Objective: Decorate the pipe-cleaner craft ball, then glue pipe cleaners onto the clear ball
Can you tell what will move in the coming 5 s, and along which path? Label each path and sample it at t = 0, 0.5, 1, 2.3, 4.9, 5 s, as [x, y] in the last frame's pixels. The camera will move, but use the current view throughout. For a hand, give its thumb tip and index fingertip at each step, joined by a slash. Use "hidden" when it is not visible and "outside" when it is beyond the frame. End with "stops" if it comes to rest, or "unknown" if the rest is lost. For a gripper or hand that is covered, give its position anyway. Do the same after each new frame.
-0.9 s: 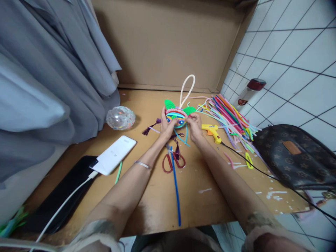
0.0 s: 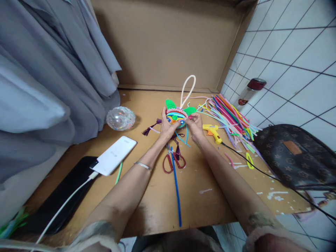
yellow hot glue gun: [213, 130] [213, 130] [213, 130] [213, 130] [206, 119] [206, 118]
right hand: [184, 119]/[192, 116] [184, 119]/[192, 116] [183, 119]/[192, 116] [182, 119]/[191, 116] [203, 125]/[207, 121] [203, 125]/[207, 121]

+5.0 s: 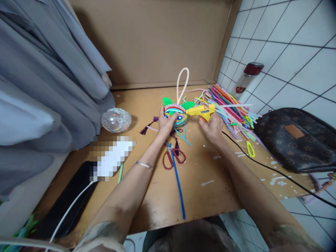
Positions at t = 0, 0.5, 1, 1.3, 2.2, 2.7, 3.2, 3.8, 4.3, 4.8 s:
yellow hot glue gun: [203, 111] [202, 111] [203, 112] [202, 112] [202, 113] [209, 110] [212, 116] [216, 123] stops
right hand: [200, 118]/[205, 113] [199, 119]/[203, 115] [199, 120]/[201, 117] [198, 120]/[201, 120] [198, 122]/[201, 123] [204, 118]/[207, 120] unknown

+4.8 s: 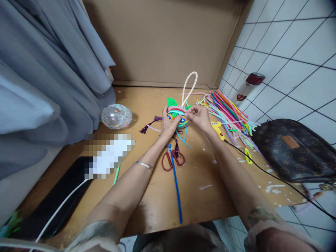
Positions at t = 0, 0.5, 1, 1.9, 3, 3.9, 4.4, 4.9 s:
right hand: [182, 114]/[188, 115] [185, 116]/[187, 115] [184, 113]/[189, 114] [187, 116]/[189, 116] [184, 115]/[191, 116] [191, 109]/[193, 114] stops

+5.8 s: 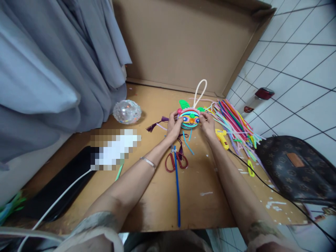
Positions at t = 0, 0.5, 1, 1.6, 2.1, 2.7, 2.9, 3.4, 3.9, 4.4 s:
left hand: [182, 118]/[179, 112] [183, 117]/[179, 112] [183, 119]/[178, 112] [182, 119]/[177, 112] [182, 120]/[178, 113] [180, 118]/[176, 113] [180, 118]/[176, 112] [180, 118]/[177, 113] [188, 117]/[172, 107] [187, 119]/[172, 107]
right hand: [199, 116]/[198, 114] [198, 116]/[196, 115] [196, 118]/[198, 116] [196, 118]/[197, 117] [195, 119]/[197, 117] [196, 118]/[197, 116] [197, 117]/[197, 116] [195, 119]/[198, 116] [194, 120]/[198, 114] [196, 118]/[198, 116]

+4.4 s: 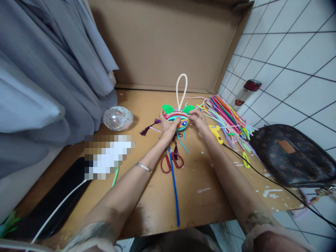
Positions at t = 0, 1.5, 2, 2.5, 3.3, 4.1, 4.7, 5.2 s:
right hand: [187, 117]/[190, 114] [182, 119]/[186, 118] [181, 119]/[186, 118] [190, 113]/[192, 115] [183, 117]/[189, 121] [184, 116]/[189, 120] [187, 116]/[187, 118] [185, 119]/[179, 119]

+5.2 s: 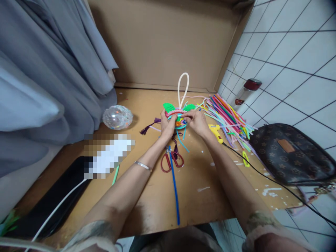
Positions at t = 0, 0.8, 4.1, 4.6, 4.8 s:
right hand: [185, 118]/[179, 118] [182, 119]/[179, 121] [183, 120]/[188, 116] stops

